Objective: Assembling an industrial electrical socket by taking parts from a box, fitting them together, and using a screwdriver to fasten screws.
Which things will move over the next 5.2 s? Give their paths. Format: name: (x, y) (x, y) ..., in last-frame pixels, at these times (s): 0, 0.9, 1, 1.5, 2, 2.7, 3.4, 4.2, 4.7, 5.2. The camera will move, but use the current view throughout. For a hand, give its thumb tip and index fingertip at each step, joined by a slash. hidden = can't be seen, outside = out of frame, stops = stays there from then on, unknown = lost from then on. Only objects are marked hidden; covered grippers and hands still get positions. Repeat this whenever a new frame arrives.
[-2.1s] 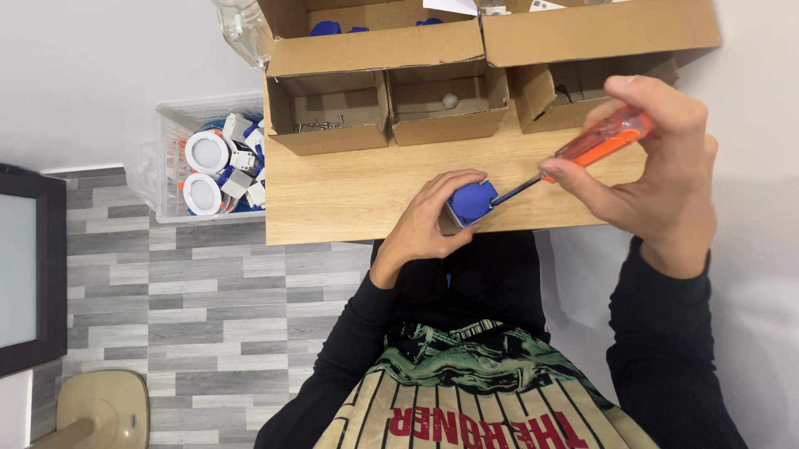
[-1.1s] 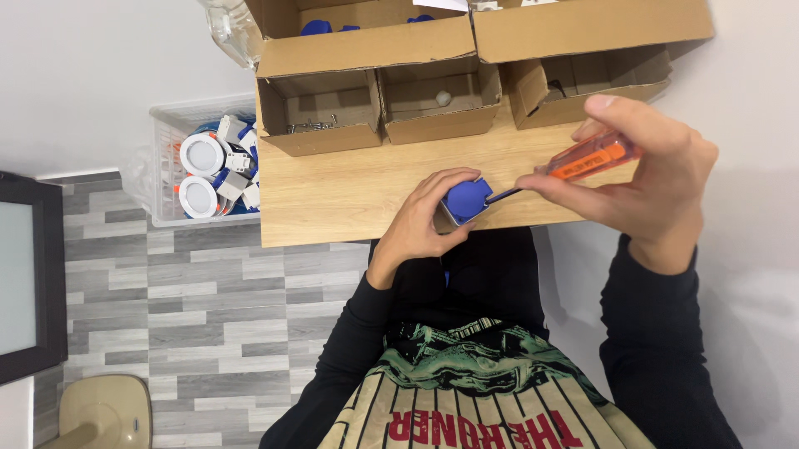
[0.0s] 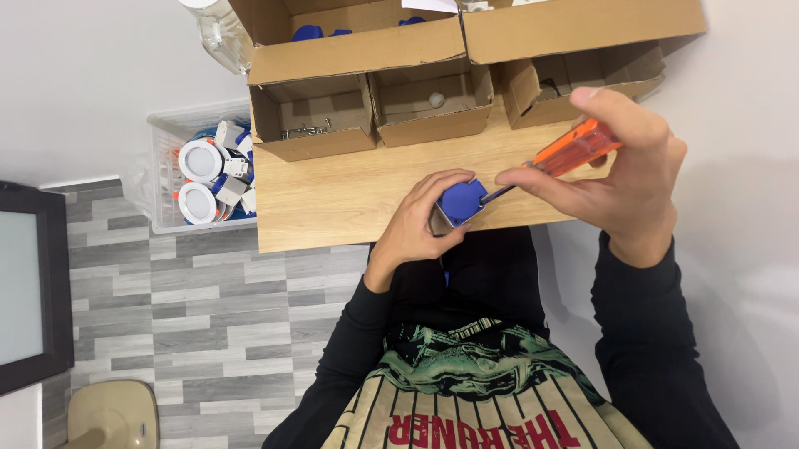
orange-handled screwdriver: (557, 158) (550, 172) (544, 172) (544, 166) (549, 169) (542, 161) (534, 170) (530, 157) stops
right hand: (500, 186)/(590, 101) (501, 202)/(570, 123) (511, 185)/(561, 121) (527, 194)/(555, 115) (487, 177)/(567, 119) (502, 177)/(558, 107) (535, 187)/(539, 128) (530, 173)/(550, 109) (531, 176)/(510, 115) (502, 192)/(540, 116)

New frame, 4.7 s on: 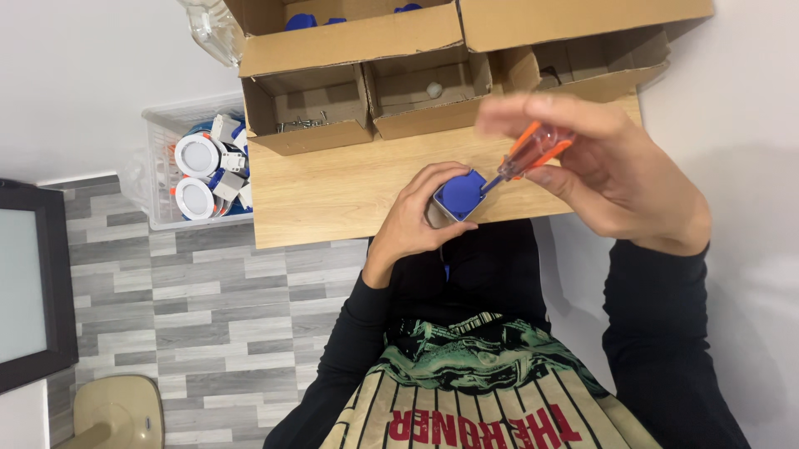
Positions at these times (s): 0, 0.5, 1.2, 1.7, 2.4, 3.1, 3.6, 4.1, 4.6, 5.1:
orange-handled screwdriver: (526, 155) (525, 150) (518, 134) (578, 95) (398, 79) (371, 79) (393, 94) (506, 173) (526, 225) (530, 234)
small metal screw: (482, 192) (483, 191) (478, 174) hidden hidden hidden hidden hidden hidden hidden
small metal screw: hidden hidden hidden hidden hidden (298, 74) (300, 94) (363, 169) (405, 225) (412, 235)
left hand: (476, 228)/(469, 171) (477, 229)/(469, 171) (484, 219)/(457, 164) (482, 217)/(457, 159) (476, 199)/(450, 144) (476, 204)/(451, 155) (482, 220)/(454, 160) (372, 190)/(367, 165) (398, 227)/(404, 218) (413, 237)/(408, 231)
right hand: (530, 170)/(508, 107) (501, 187)/(539, 108) (482, 136)/(545, 93) (626, 91)/(632, 78) (426, 94)/(436, 72) (377, 90)/(385, 72) (412, 105)/(430, 85) (558, 175)/(595, 158) (581, 227)/(603, 209) (582, 237)/(605, 215)

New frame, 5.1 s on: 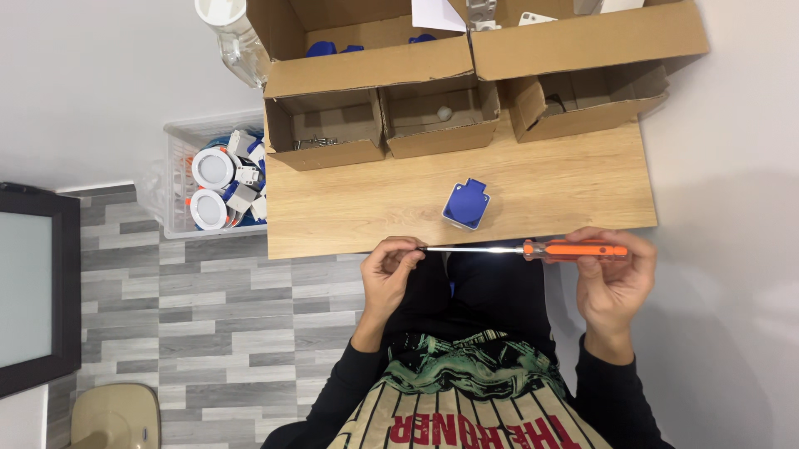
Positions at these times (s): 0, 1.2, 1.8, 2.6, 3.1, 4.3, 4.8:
orange-handled screwdriver: (534, 249) (588, 251) (611, 220) (569, 195) (551, 179) (561, 182) (565, 189)
small metal screw: (419, 248) (461, 275) (481, 239) (482, 226) stops
left hand: (420, 251)/(416, 244) (467, 280)/(461, 282) (465, 235)/(481, 193) (476, 237)/(481, 199) (480, 240)/(479, 202) stops
right hand: (584, 254)/(607, 233) (627, 254)/(681, 210) (641, 227)/(732, 175) (583, 195)/(644, 139) (541, 192)/(579, 122) (524, 185)/(587, 136) (587, 197)/(588, 135)

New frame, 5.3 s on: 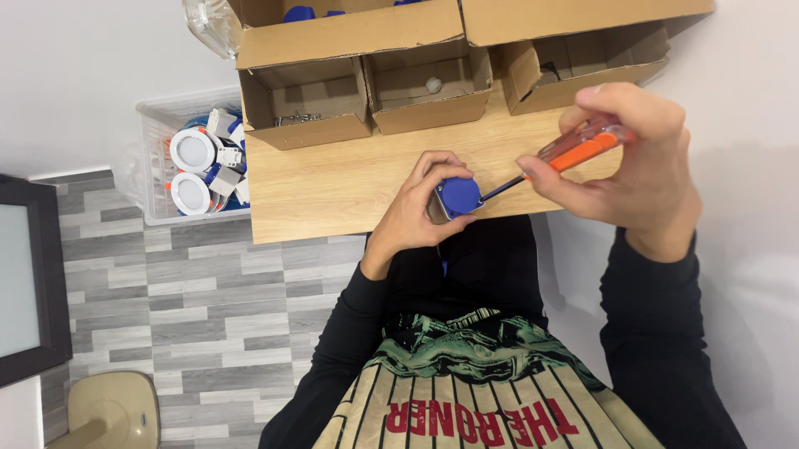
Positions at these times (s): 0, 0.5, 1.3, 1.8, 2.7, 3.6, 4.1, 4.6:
orange-handled screwdriver: (559, 155) (547, 160) (543, 162) (534, 167) (532, 166) (535, 177) (543, 160) (546, 166)
right hand: (520, 164)/(587, 101) (547, 172)/(560, 117) (542, 183)/(548, 116) (501, 191)/(539, 121) (504, 174)/(544, 120) (546, 192)/(551, 129) (506, 166)/(546, 121) (559, 180)/(560, 113)

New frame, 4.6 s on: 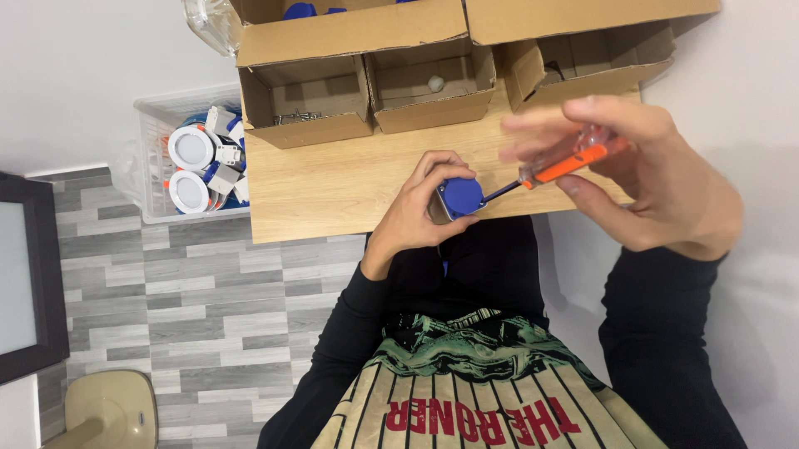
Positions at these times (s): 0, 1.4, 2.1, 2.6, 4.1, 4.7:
orange-handled screwdriver: (552, 166) (530, 185) (521, 168) (528, 168) (484, 47) (439, 41)
small metal screw: (482, 202) (484, 206) (477, 222) (478, 233) hidden hidden
left hand: (476, 222)/(473, 177) (474, 223)/(473, 179) (480, 200)/(459, 170) (480, 197)/(456, 169) (478, 190)/(452, 156) (478, 192)/(452, 157)
right hand: (564, 180)/(567, 112) (529, 197)/(535, 154) (495, 165)/(546, 119) (502, 166)/(556, 111) (544, 44)/outside (496, 39)/outside

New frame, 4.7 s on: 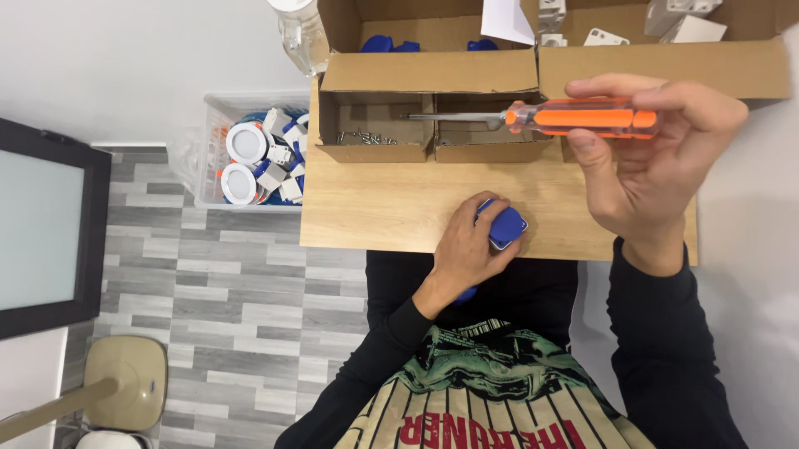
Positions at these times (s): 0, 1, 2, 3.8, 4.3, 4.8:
orange-handled screwdriver: (531, 118) (493, 94) (405, 96) hidden (797, 56) (793, 46)
small metal screw: hidden hidden hidden hidden (496, 65) (504, 37)
left hand: (524, 237)/(505, 202) (578, 335)/(590, 342) (566, 319)/(571, 325) outside (547, 19)/outside (538, 12)/outside
right hand: (583, 124)/(649, 100) (511, 98)/(520, 89) (423, 113)/(431, 97) unknown

